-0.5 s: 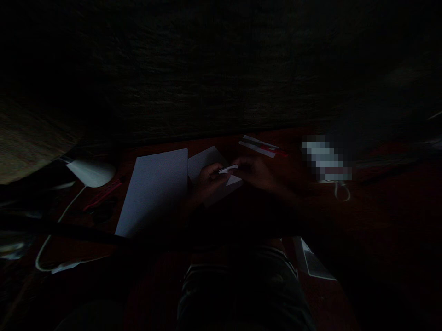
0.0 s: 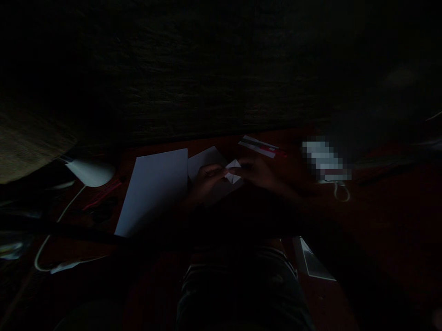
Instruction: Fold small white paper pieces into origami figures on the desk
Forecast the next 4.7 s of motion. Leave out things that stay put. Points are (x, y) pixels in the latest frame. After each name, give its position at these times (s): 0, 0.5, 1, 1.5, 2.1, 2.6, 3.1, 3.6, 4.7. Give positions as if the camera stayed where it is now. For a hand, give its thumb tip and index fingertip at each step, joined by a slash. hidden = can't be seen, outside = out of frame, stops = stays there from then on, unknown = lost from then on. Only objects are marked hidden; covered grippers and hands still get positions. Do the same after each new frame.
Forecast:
left hand: (231, 169)/(227, 175) (229, 172)/(222, 177) (230, 172)/(226, 176) (232, 174)/(227, 180) (236, 180)/(231, 177) (235, 179)/(231, 176) (233, 174)/(228, 174) (233, 177)/(230, 178) (236, 175)/(229, 178)
right hand: (228, 171)/(231, 174) (228, 174)/(228, 177) (227, 177)/(229, 180) (230, 174)/(230, 177) (229, 176)/(226, 163) (228, 177)/(228, 172) (232, 174)/(227, 166) (231, 177)/(223, 167) (230, 173)/(233, 173)

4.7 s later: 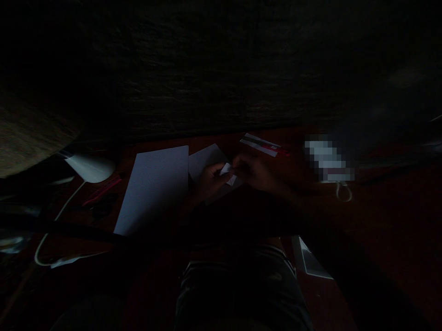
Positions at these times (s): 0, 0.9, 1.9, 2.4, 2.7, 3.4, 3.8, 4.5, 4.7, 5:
left hand: (237, 173)/(230, 176) (235, 171)/(233, 170) (231, 169)/(228, 166) (231, 168)/(226, 174) (230, 169)/(227, 176) (236, 169)/(232, 172) stops
right hand: (232, 171)/(234, 170) (235, 165)/(234, 161) (230, 167)/(228, 165) (232, 168)/(232, 166) (227, 166)/(231, 169) stops

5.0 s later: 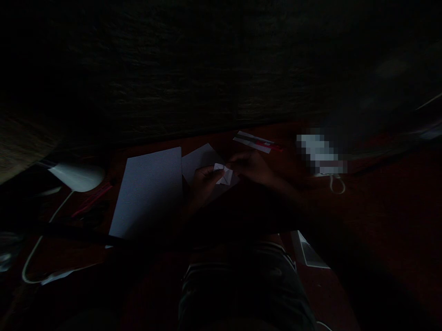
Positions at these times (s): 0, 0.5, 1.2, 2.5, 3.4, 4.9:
left hand: (227, 170)/(225, 174) (227, 170)/(226, 175) (226, 171)/(224, 176) (230, 174)/(225, 177) (227, 169)/(223, 173) (220, 164)/(213, 155)

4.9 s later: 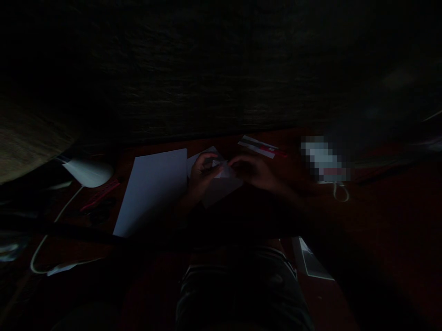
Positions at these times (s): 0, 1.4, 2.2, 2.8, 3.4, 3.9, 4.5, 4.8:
left hand: (225, 167)/(218, 158) (229, 168)/(221, 159) (230, 172)/(227, 175) stops
right hand: (232, 173)/(228, 168) (228, 163)/(232, 166) (226, 163)/(231, 161) (227, 165)/(230, 163) stops

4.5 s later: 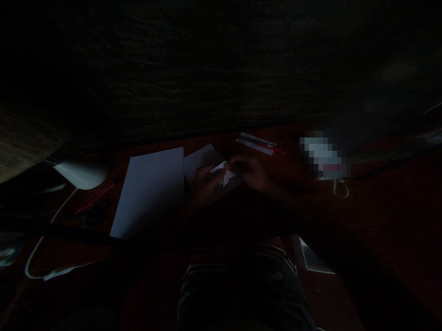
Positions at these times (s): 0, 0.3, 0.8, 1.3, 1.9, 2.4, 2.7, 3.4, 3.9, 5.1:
right hand: (222, 165)/(228, 171) (224, 166)/(230, 173) (227, 173)/(228, 175) (228, 170)/(231, 173) (228, 169)/(226, 165) (228, 169)/(226, 170) (230, 167)/(227, 169) (231, 166)/(226, 168) (232, 166)/(227, 170) (226, 169)/(227, 171)

